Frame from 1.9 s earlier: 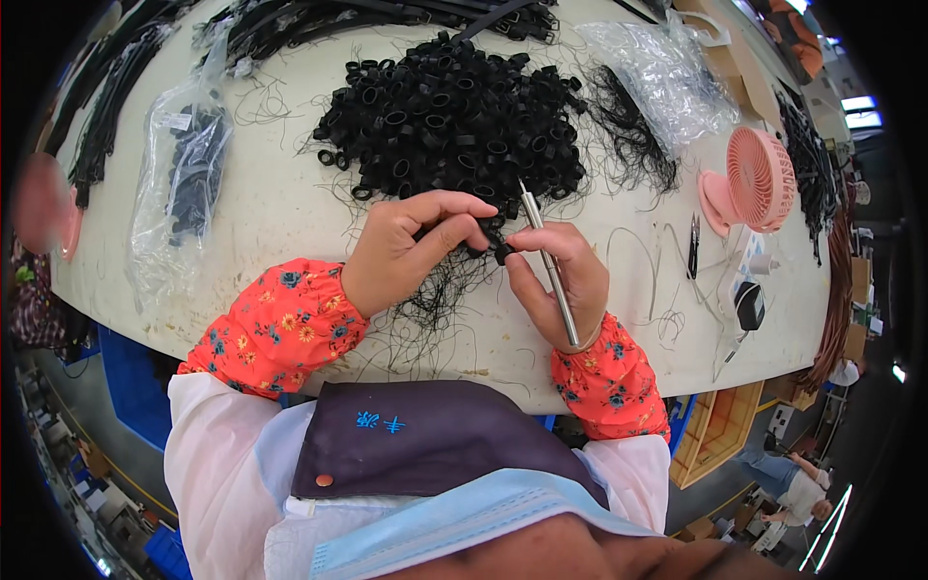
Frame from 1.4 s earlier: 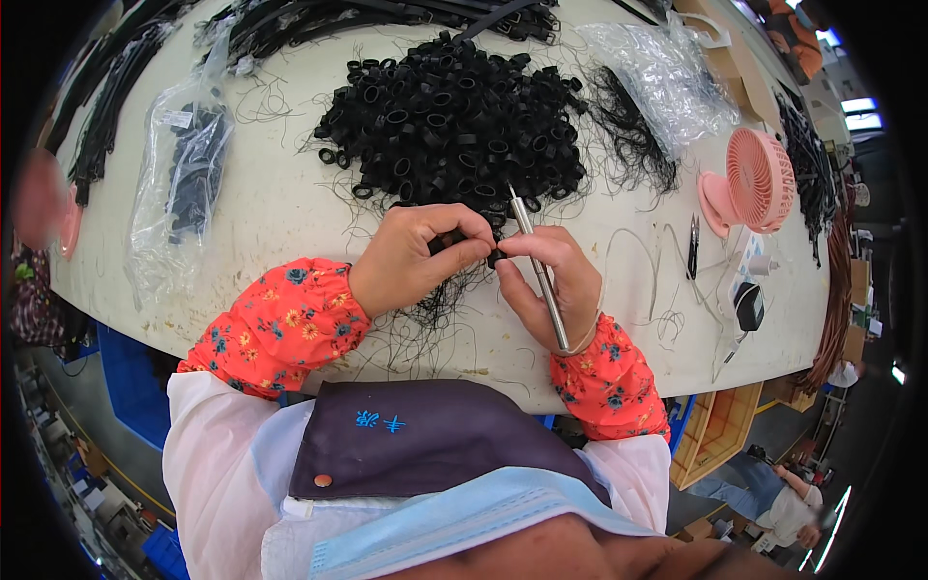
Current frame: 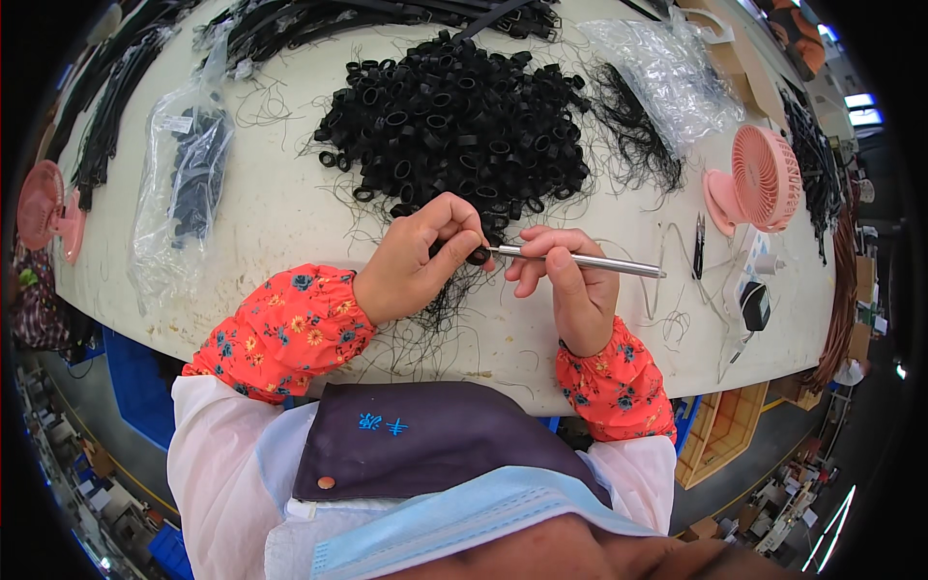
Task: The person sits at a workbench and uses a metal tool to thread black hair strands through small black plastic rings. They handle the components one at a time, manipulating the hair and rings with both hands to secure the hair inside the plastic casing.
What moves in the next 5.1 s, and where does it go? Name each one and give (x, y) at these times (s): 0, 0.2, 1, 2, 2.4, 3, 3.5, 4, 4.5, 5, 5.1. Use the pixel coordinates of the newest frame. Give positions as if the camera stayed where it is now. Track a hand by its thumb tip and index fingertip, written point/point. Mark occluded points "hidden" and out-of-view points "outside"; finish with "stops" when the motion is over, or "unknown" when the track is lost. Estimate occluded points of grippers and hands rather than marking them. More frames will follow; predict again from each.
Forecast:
silver pen-shaped metal tool: (580, 260) (580, 262) (543, 265) (529, 267) (542, 261) (541, 267) (530, 273) (585, 253) (576, 257) stops
small black ring: (478, 255) (478, 256) (498, 264) (486, 258) (500, 258) (506, 252) (492, 256) (478, 253) stops
left hand: (473, 237)/(472, 233) (472, 237)/(471, 233) (483, 257)/(491, 246) (480, 244)/(477, 231) (478, 241)/(476, 229) (486, 254)/(501, 230) (481, 246)/(483, 240) (473, 231)/(471, 230) stops
right hand: (557, 255)/(528, 248) (558, 257)/(529, 250) (515, 262)/(520, 233) (496, 267)/(504, 234) (506, 265)/(516, 228) (519, 262)/(522, 233) (504, 269)/(508, 243) (563, 246)/(531, 239) (551, 253)/(518, 243) (550, 255)/(518, 246) (544, 257)/(521, 242)

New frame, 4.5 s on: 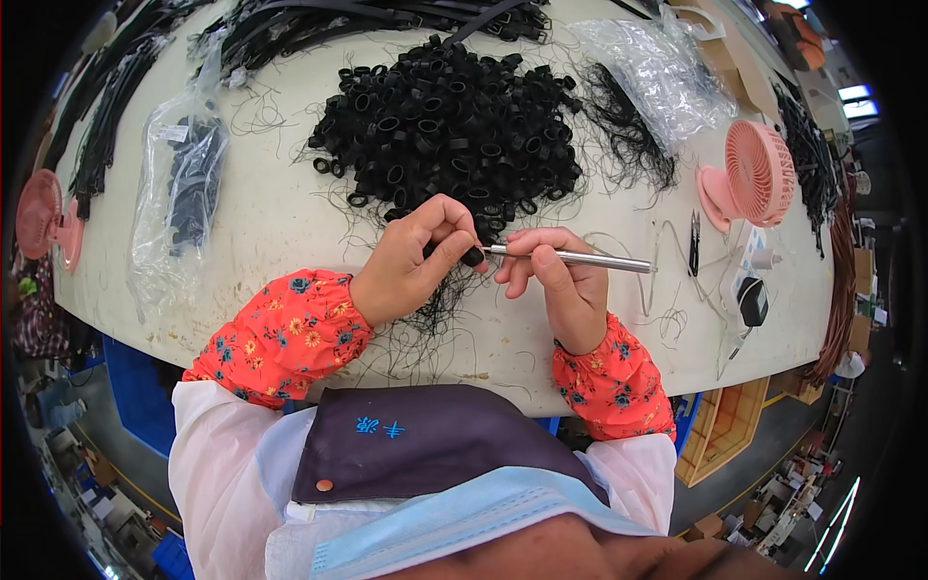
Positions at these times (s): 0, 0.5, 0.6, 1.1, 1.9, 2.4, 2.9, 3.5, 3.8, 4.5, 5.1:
silver pen-shaped metal tool: (568, 257) (568, 260) (566, 260) (545, 271) (556, 255) (544, 258) (581, 260) (568, 262) (554, 257) (537, 265) (575, 257)
small black ring: (473, 257) (473, 258) (471, 256) (499, 252) (504, 242) (491, 247) (475, 227) (473, 230) (481, 236) (487, 247) (478, 232)
left hand: (468, 236)/(467, 235) (468, 237)/(466, 235) (467, 236)/(466, 234) (474, 243)/(472, 237) (477, 253)/(476, 245) (477, 247)/(477, 245) (459, 217)/(463, 216) (461, 221)/(461, 224) (468, 240)/(466, 235) (477, 249)/(475, 248) (470, 235)/(467, 239)
right hand: (544, 253)/(511, 245) (543, 256)/(511, 248) (537, 258)/(514, 243) (509, 264)/(520, 232) (515, 256)/(529, 219) (508, 259)/(513, 224) (555, 253)/(531, 235) (539, 254)/(515, 241) (520, 253)/(519, 221) (504, 266)/(512, 231) (552, 252)/(524, 238)

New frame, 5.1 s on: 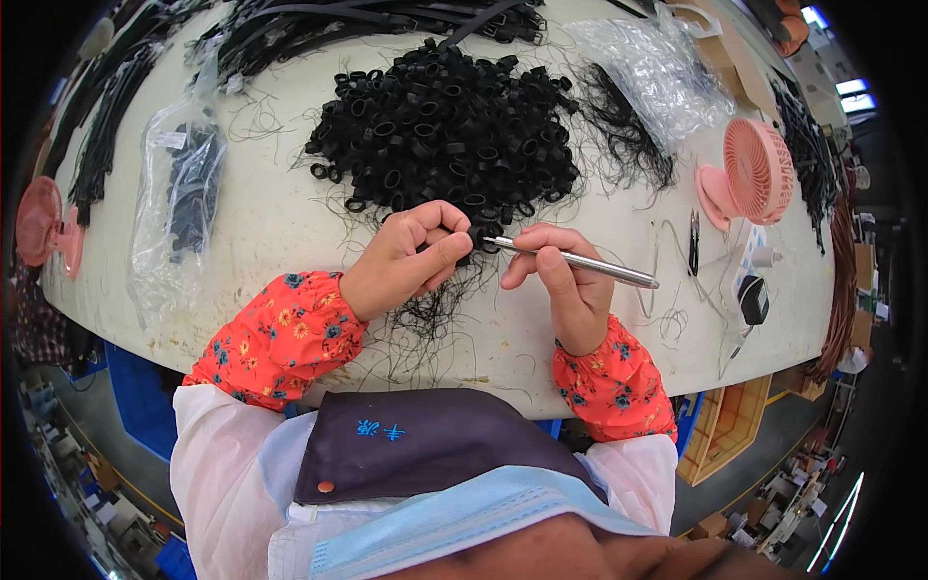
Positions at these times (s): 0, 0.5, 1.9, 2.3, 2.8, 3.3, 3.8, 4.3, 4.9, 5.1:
silver pen-shaped metal tool: (573, 260) (579, 256) (553, 276) (531, 274) (551, 269) (535, 265) (509, 286) (586, 259) (587, 261) (558, 272)
small black ring: (476, 235) (475, 232) (484, 283) (487, 266) (506, 250) (493, 252) hidden hidden (397, 282) hidden
handful of small black rings: hidden hidden (433, 274) (438, 264) (412, 252) (392, 255) (418, 310) (377, 272) (359, 280) (351, 296)
left hand: (467, 238)/(465, 242) (463, 231)/(459, 233) (477, 282)/(479, 278) (485, 267)/(477, 255) (445, 204)/(462, 209) (416, 192)/(454, 206) (447, 249)/(478, 275) (387, 212)/(428, 227) (369, 238)/(406, 230) (359, 258)/(394, 253)
right hand: (549, 255)/(521, 241) (557, 249)/(530, 236) (518, 284)/(529, 251) (492, 274)/(502, 246) (518, 258)/(526, 237) (506, 260)/(511, 237) (455, 310)/(485, 287) (542, 232)/(557, 236) (548, 230)/(557, 223) (517, 252)/(521, 248)

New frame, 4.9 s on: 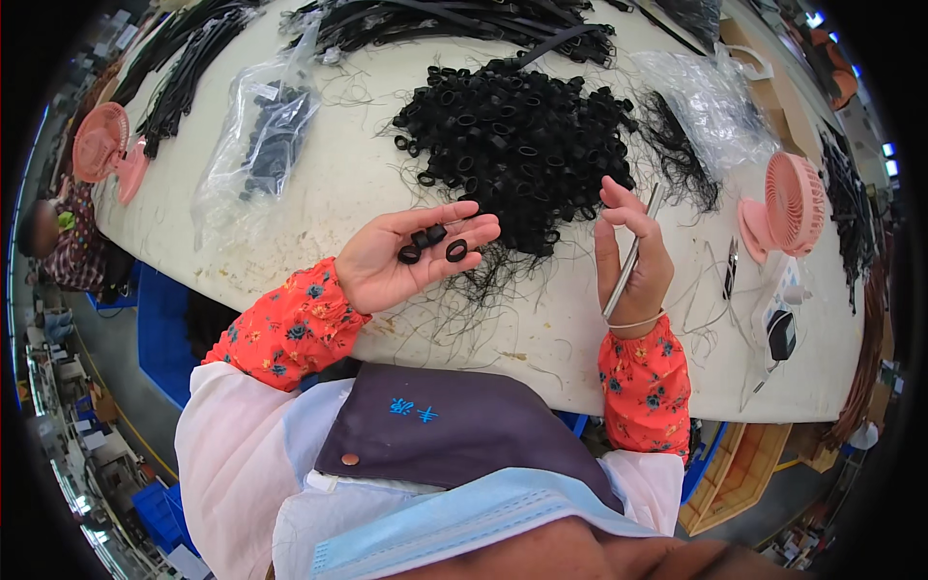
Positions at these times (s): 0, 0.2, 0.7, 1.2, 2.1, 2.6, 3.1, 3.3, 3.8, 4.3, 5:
silver pen-shaped metal tool: (632, 252) (606, 257) (551, 276) (626, 255) (615, 256) (591, 242) (593, 241) (594, 245) (604, 258) (585, 267) (590, 270)
handful of small black rings: (422, 242) (412, 255) (435, 280) (300, 234) hidden hidden hidden hidden hidden hidden hidden
left hand: (440, 205)/(473, 206) (427, 221)/(459, 223) (465, 252)/(493, 264) (303, 200)/(319, 197) (225, 157)/(236, 138) (363, 249)/(380, 239) (502, 235)/(527, 224) (506, 222)/(524, 212) (519, 264)/(527, 235) (520, 262)/(525, 240) (530, 239)/(531, 247)
right hand: (601, 221)/(610, 214) (571, 236)/(576, 229) (522, 279)/(530, 276) (600, 221)/(604, 217) (585, 229)/(588, 223) (575, 233)/(578, 230) (579, 230)/(582, 226) (579, 233)/(584, 230) (563, 242)/(575, 229) (541, 259)/(552, 243) (548, 255)/(557, 239)

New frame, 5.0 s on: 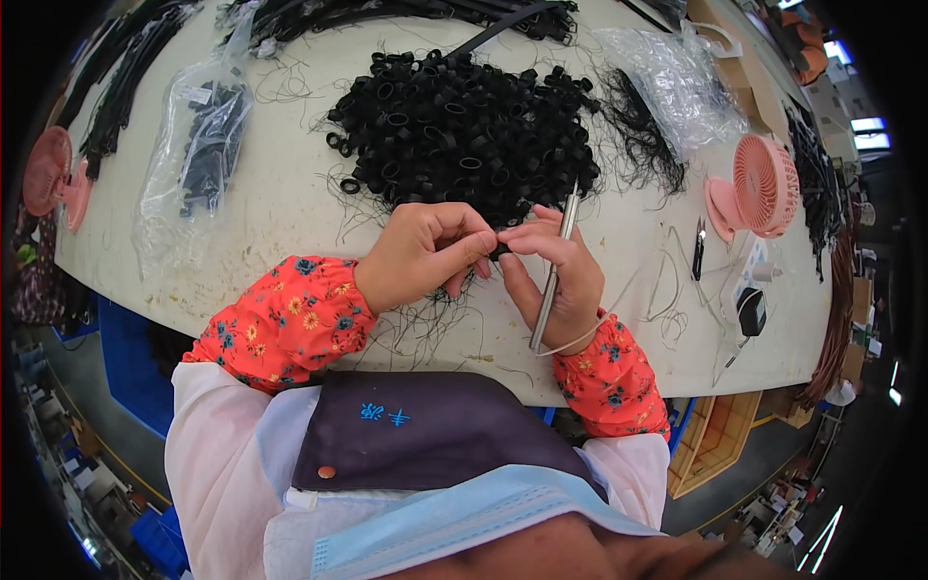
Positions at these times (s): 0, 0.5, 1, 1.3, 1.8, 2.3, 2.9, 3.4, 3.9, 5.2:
silver pen-shaped metal tool: (555, 270) (580, 254) (562, 264) (570, 259) (562, 263) (554, 267) (593, 250) (581, 250) (586, 250) (567, 260)
small black ring: (499, 249) (525, 231) (504, 246) (517, 239) (508, 244) (496, 248) (487, 252) (486, 254) (486, 254) (478, 249)
left hand: (488, 238)/(489, 245) (433, 189)/(461, 153) (480, 245)/(485, 240) (461, 219)/(471, 201) (483, 249)/(491, 235) (483, 240)/(490, 237) (474, 233)/(478, 230) (474, 237)/(479, 231) (476, 238)/(481, 233) (476, 223)/(476, 225)
right hand: (508, 254)/(518, 240) (531, 238)/(548, 218) (512, 251)/(523, 233) (523, 244)/(533, 225) (515, 248)/(525, 232) (510, 256)/(517, 241) (571, 243)/(538, 234) (554, 241)/(522, 239) (557, 244)/(529, 238) (541, 247)/(534, 218)

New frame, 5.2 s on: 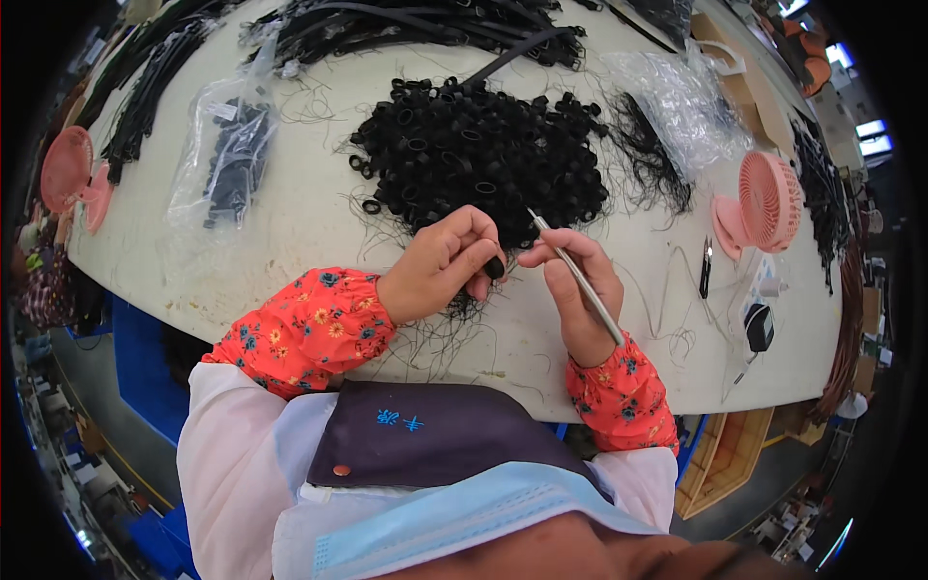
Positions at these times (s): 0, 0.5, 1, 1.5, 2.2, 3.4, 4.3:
silver pen-shaped metal tool: (577, 277) (585, 270) (584, 271) (538, 290) (569, 268) (584, 270) (574, 267)
small black ring: (493, 267) (492, 268) (492, 269) (502, 263) (501, 244) (502, 248) (505, 252)
right hand: (553, 264)/(546, 237) (561, 266)/(532, 256) (557, 264)/(529, 257) (514, 277)/(521, 252) (538, 263)/(542, 226) (548, 261)/(543, 238) (548, 262)/(544, 234)

